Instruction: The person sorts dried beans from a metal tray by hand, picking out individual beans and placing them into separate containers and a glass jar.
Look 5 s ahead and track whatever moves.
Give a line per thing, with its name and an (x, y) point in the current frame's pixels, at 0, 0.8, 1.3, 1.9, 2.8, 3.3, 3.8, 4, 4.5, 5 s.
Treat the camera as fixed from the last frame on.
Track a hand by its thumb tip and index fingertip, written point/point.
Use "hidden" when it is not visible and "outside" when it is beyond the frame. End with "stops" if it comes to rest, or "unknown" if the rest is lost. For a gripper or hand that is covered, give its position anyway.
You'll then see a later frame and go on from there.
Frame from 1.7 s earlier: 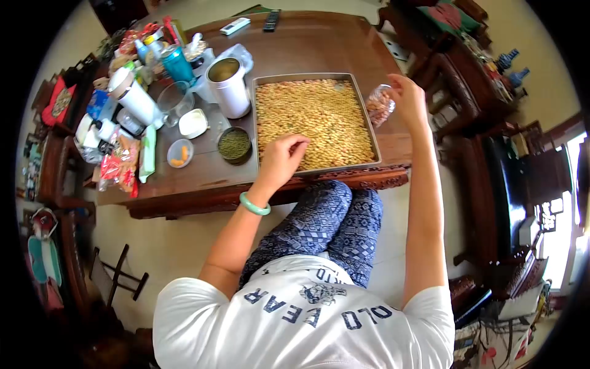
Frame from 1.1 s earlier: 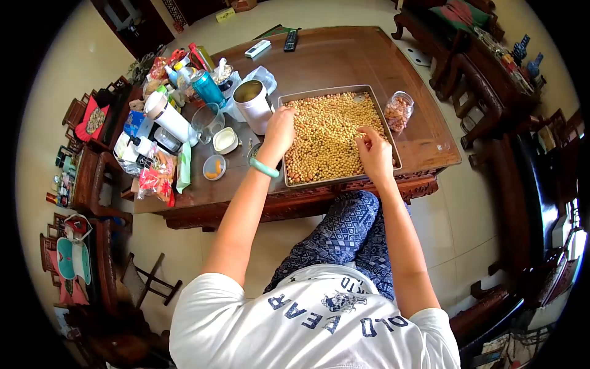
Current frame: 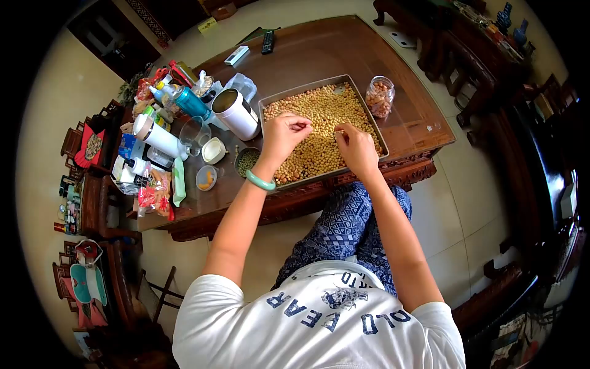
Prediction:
left hand: (309, 128)/(308, 122) (322, 140)/(320, 136) (324, 142)/(322, 139) (325, 144)/(322, 141) (231, 147)/(230, 146) (224, 143)/(226, 140) (226, 142)/(226, 135) (225, 146)/(226, 139) (259, 145)/(243, 134) (282, 146)/(268, 131)
right hand: (339, 134)/(339, 129) (329, 135)/(325, 133) (331, 136)/(325, 133) (330, 139)/(326, 135) (328, 139)/(323, 138) (328, 140)/(324, 139) (327, 140)/(324, 139) (328, 141)/(324, 140) (313, 122)/(311, 118) (291, 105)/(285, 103)

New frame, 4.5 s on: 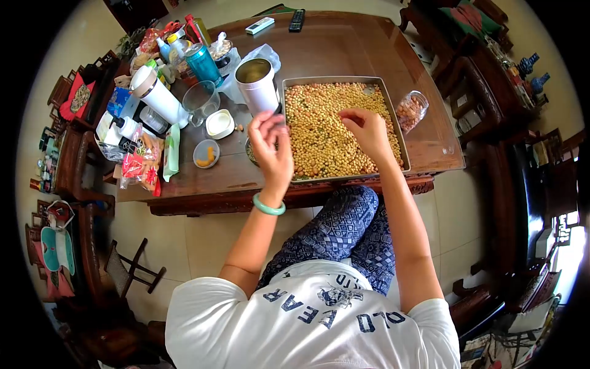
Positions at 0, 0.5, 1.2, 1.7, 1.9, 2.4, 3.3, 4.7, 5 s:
left hand: (286, 131)/(271, 114) (308, 137)/(298, 117) (309, 140)/(306, 125) (310, 140)/(309, 128) (311, 141)/(309, 129) (323, 113)/(327, 104) (334, 106)/(333, 105) (334, 124)/(332, 121) (364, 110)/(361, 110)
right hand: (346, 120)/(343, 114) (319, 94)/(312, 90) (326, 84)/(326, 80) (312, 83)/(322, 86) (313, 85)/(320, 86) (362, 87)/(357, 93) (357, 113)/(360, 114) (435, 106)/(434, 94) (388, 148)/(387, 146)

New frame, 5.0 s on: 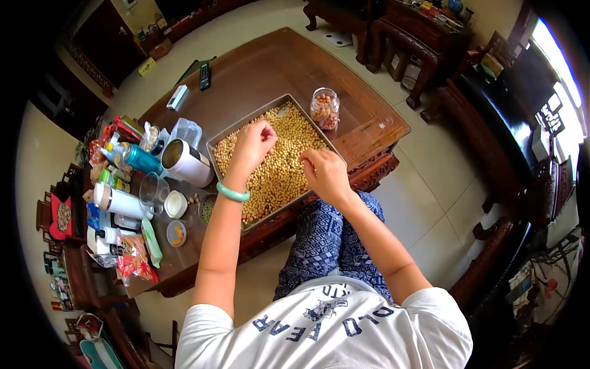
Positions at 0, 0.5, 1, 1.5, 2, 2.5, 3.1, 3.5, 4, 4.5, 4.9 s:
left hand: (274, 137)/(271, 138) (324, 91)/(323, 88) (280, 114)/(284, 108) (252, 190)/(252, 184) (252, 189)/(252, 184) (230, 200)/(228, 197) (250, 204)/(248, 201) (258, 211)/(256, 208) (250, 207)/(251, 206) (286, 189)/(291, 187) (296, 192)/(297, 186)
right hand: (308, 161)/(306, 159) (302, 169)/(308, 171) (301, 169)/(307, 173) (302, 167)/(306, 172) (290, 155)/(290, 153) (265, 153)/(268, 150) (274, 137)/(269, 140) (276, 134)/(272, 141) (282, 134)/(281, 144) (309, 184)/(305, 181) (307, 185)/(304, 182)

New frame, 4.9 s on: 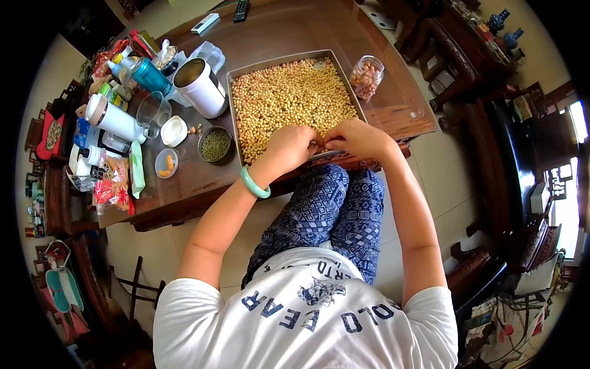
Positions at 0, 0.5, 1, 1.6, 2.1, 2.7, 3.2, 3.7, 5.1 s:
small handful of reddish peanuts: hidden (306, 124) (316, 81) (358, 51) hidden hidden hidden hidden hidden
left hand: (315, 150)/(318, 144) (316, 132)/(312, 131) (293, 65)/(316, 66) (324, 35)/(362, 33) (333, 28)/(370, 31) (268, 175)/(266, 169) (260, 168)/(264, 164) (272, 166)/(265, 167) (278, 160)/(268, 167)
right hand: (330, 146)/(326, 143) (326, 144)/(339, 144) (407, 67)/(390, 71) (429, 54)/(393, 35) (420, 90)/(405, 80) (363, 121)/(366, 118) (364, 122)/(363, 113) (357, 85)/(395, 61) (359, 116)/(362, 114)

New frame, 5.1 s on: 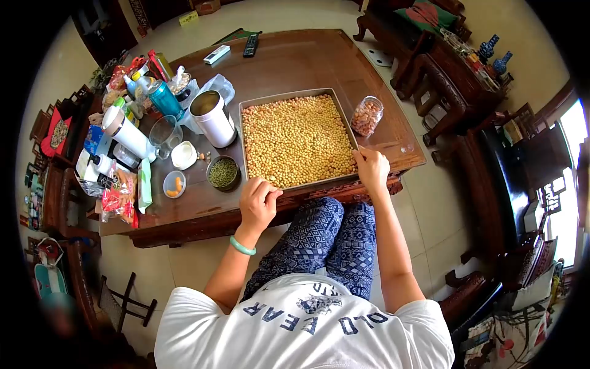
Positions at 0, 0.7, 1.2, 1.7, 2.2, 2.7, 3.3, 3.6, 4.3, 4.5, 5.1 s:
handful of yellow soybeans: hidden hidden hidden hidden hidden (304, 140) (299, 137) (294, 140) (294, 153) (293, 152) (300, 157)
left hand: (280, 190)/(271, 195) (274, 189)/(268, 192) (270, 188)/(267, 190) (251, 183)/(249, 171) (262, 188)/(264, 185) (264, 189)/(266, 187) (263, 187)/(266, 188) (263, 188)/(266, 187) (268, 174)/(271, 169) (285, 153)/(292, 139) (299, 164)/(305, 154)
right hand: (354, 152)/(356, 150) (356, 121)/(378, 108) (357, 122)/(383, 111) (361, 120)/(393, 108) (292, 142)/(297, 137) (296, 139)/(298, 139) (294, 115)/(296, 124) (296, 127)/(288, 122) (312, 138)/(285, 130) (315, 136)/(284, 128) (317, 137)/(285, 127)

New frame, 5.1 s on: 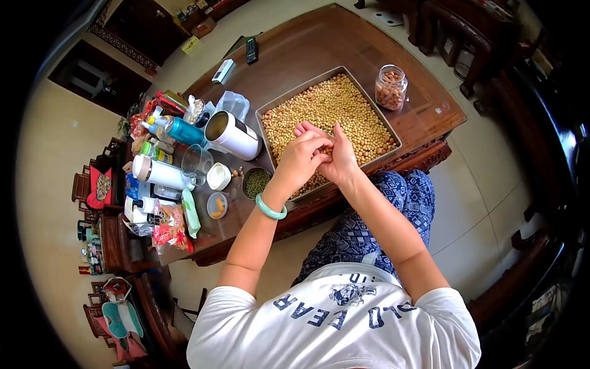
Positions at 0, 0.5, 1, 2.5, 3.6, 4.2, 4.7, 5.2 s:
left hand: (325, 159)/(329, 146) (327, 152)/(328, 146) (318, 138)/(320, 136) (299, 148)/(301, 132) (319, 144)/(321, 140) (274, 120)/(307, 109) (162, 124)/(191, 99) (289, 140)/(290, 129)

